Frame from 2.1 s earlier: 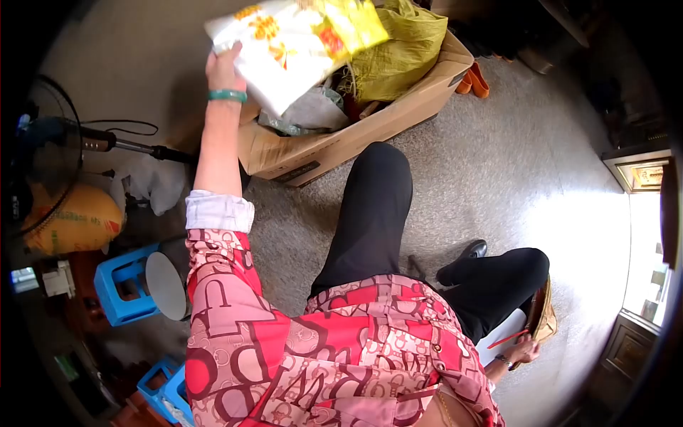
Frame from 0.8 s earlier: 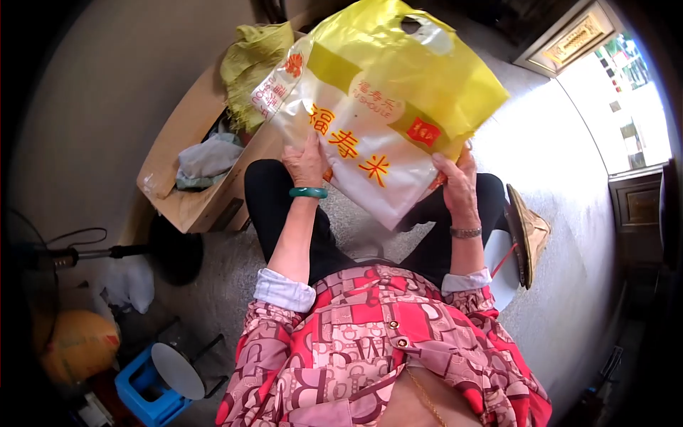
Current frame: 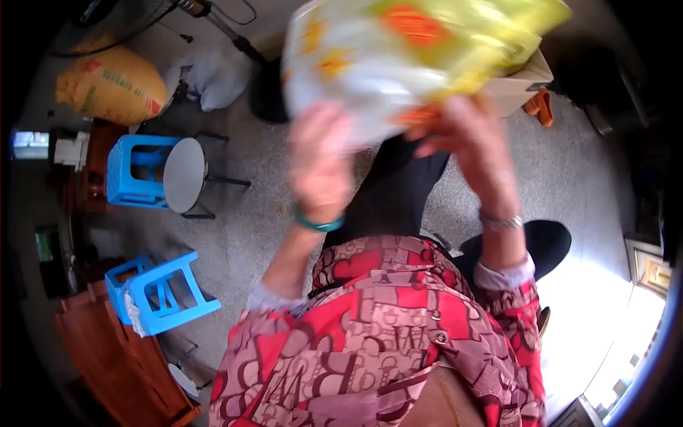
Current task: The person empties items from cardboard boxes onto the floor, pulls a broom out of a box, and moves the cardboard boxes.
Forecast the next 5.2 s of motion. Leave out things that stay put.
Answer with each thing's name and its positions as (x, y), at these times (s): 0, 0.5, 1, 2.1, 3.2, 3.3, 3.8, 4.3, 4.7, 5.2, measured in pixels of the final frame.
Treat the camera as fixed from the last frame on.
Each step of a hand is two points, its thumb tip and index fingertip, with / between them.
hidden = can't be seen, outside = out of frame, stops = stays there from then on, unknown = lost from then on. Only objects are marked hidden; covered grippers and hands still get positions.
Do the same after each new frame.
white and yellow rice bag: (406, 59) (270, 232) stops
large cardboard box: (510, 85) (510, 85) (459, 12) (466, 21) (444, 34) (444, 38) (443, 39) (450, 38) (453, 44) (455, 46)
yellow woven sack: (487, 31) (487, 31) (487, 31) (487, 31) (487, 31) (487, 31) (487, 31) (487, 31) (505, 59) (510, 61)
left hand: (342, 140)/(348, 116) (298, 161)/(294, 152) (350, 41)/(353, 19) (351, 16)/(352, 7) (352, 11)/(344, 16) (350, 18)/(343, 17) (338, 11)/(338, 11) (366, 3)/outside outside outside
right hand: (452, 97)/(429, 87) (482, 109)/(477, 108) (472, 71)/(476, 68) (466, 80)/(470, 83) (462, 80)/(465, 82) (462, 79)/(464, 82) (461, 78)/(464, 80) (471, 70)/(473, 70) (529, 53)/(551, 53) (536, 82)/(535, 74)

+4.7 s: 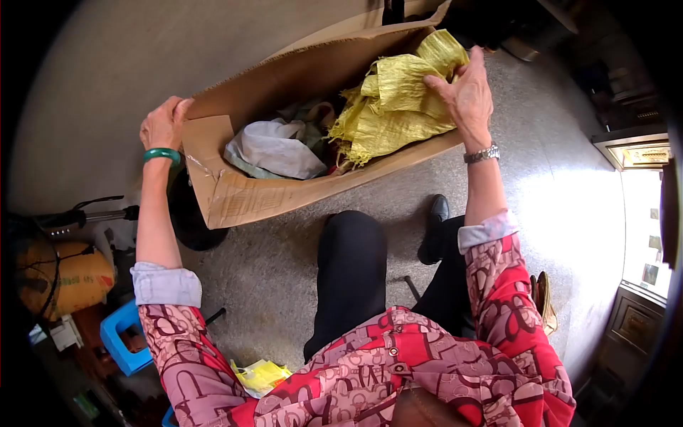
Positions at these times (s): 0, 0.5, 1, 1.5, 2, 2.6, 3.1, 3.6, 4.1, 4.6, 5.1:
large cardboard box: (320, 128) (326, 120) (323, 131) (337, 124) (331, 109) (334, 109) (345, 157) (327, 162) (312, 154) (320, 153) (304, 162)
yellow woven sack: (400, 101) (406, 116) (516, 76) (536, 141) (536, 160) stops
left hand: (190, 98)/(181, 105) (172, 63)/(163, 77) (177, 88)/(167, 94) (217, 126)/(208, 94) (266, 136)/(259, 137) (297, 165)/(298, 154) (320, 233)/(316, 227) (329, 234)/(324, 224) (322, 240)/(310, 237) (177, 167)/(172, 179) (175, 183)/(183, 188)
right hand: (433, 74)/(466, 55) (457, 132)/(452, 120) (572, 135)/(574, 124) (556, 187)/(553, 184) (550, 191)/(543, 190) (400, 131)/(403, 115) (400, 161)/(410, 160) (346, 57)/(355, 56) (305, 22)/(340, 10) (304, 24)/(338, 13) (281, 57)/(313, 37)

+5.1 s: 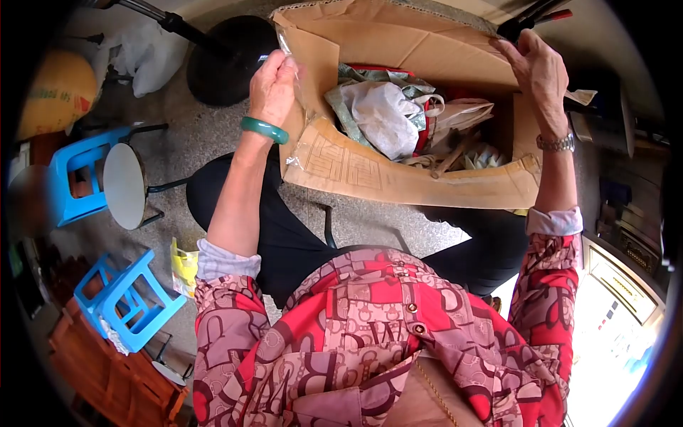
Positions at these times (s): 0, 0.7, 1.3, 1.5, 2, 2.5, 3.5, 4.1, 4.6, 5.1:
large cardboard box: (414, 112) (413, 108) (408, 94) (407, 94) (406, 94) (400, 93) (394, 119) (405, 103) (407, 112) (408, 111)
green and white plastic bag: (376, 115) (376, 115) (376, 115) (376, 115) (376, 115) (376, 115) (376, 115) (376, 115) (359, 114) (383, 102)
left hand: (291, 57)/(295, 67) (255, 79)/(265, 74) (262, 28)/(260, 29) (267, 19)/(277, 13) outside/(279, 9) outside (272, 13)/(269, 30) (257, 24)/(248, 8) (270, 24)/outside (316, 93)/(312, 63)
right hand: (493, 44)/(522, 54) (491, 16)/(527, 33) outside/(511, 2) (489, 2)/(506, 6) outside outside (420, 17)/(425, 23) (441, 4)/outside (376, 140)/(377, 113) (442, 109)/(435, 94)

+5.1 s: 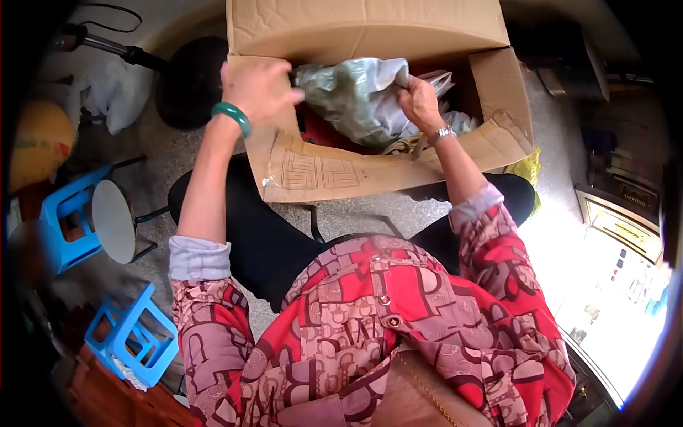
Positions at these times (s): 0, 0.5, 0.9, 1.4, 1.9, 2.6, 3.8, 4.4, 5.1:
large cardboard box: (376, 98) (382, 100) (389, 103) (390, 106) (388, 103) (409, 88) (426, 79) (404, 107) (394, 106)
green and white plastic bag: (354, 98) (585, 103) (589, 229) (518, 250) stops
wooden-handled sickle: (429, 130) (429, 130) (429, 130) (429, 130) (420, 147) (549, 175) hidden hidden hidden
red tote bag: (326, 130) (326, 130) (326, 130) (326, 130) (326, 130) (326, 130) (326, 130) (326, 130) (405, 91)
left hand: (288, 95)/(281, 71) (287, 109)/(280, 87) (285, 100)/(279, 86) (290, 101)/(281, 88) (288, 92)/(276, 82) (289, 94)/(279, 89) (288, 91)/(284, 86) (290, 90)/(280, 86) (291, 88)/(277, 80)
right hand: (406, 90)/(397, 79) (614, 151)/(622, 147) (589, 251)/(595, 252) (580, 179)/(579, 171) (424, 130)/(429, 133) (564, 228)/(558, 215) (538, 99)/(538, 92) (432, 102)/(433, 86) (450, 80)/(448, 74)

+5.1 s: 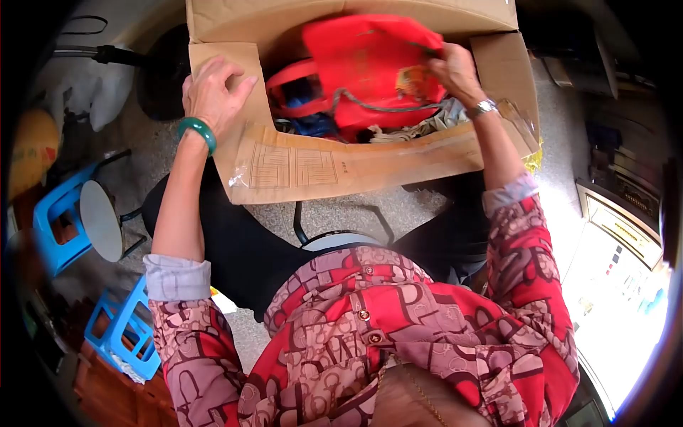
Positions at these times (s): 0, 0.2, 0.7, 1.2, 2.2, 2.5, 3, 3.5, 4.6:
large cardboard box: (363, 91) (361, 92) (370, 90) (429, 121) (445, 113) (468, 123) (423, 75) (405, 83) (428, 59)
red tote bag: (374, 73) (417, 73) (579, 112) (554, 226) (530, 338) (529, 300) (515, 294) stops
left hand: (249, 80)/(236, 73) (250, 81)/(236, 75) (250, 81)/(237, 81) (373, 190)/(372, 155) (425, 197)/(427, 186) (344, 111)/(347, 75) (272, 54)/(263, 39) (280, 86)/(266, 72) (296, 8)/outside
right hand: (429, 60)/(426, 54) (475, 79)/(472, 68) (599, 147)/(601, 148) (545, 258)/(543, 260) (510, 360)/(508, 364) (513, 328)/(511, 329) (524, 319)/(522, 310) (426, 190)/(424, 192) (383, 158)/(384, 154)

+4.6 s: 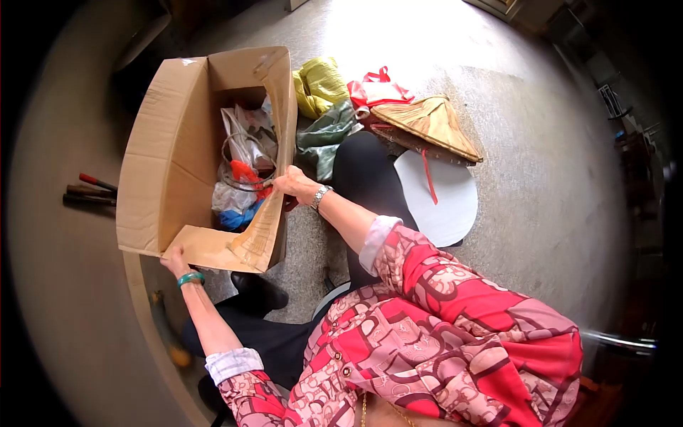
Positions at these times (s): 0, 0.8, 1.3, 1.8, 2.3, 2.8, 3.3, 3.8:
large cardboard box: (213, 160) (211, 166) (186, 188) (171, 199) (107, 211) (137, 203) (147, 169) (164, 159)
left hand: (179, 244)/(166, 244) (155, 256)/(155, 250) (129, 277)/(131, 273) (88, 255)/(86, 258) (45, 238)/(42, 237) (67, 247)/(63, 231) (118, 270)/(116, 267) (117, 265)/(108, 257)
right hand: (275, 184)/(277, 184) (266, 228)/(274, 211) (264, 227)/(265, 213) (220, 221)/(220, 211) (90, 240)/(101, 233) (115, 249)/(119, 237) (95, 164)/(108, 144) (117, 116)/(142, 97)

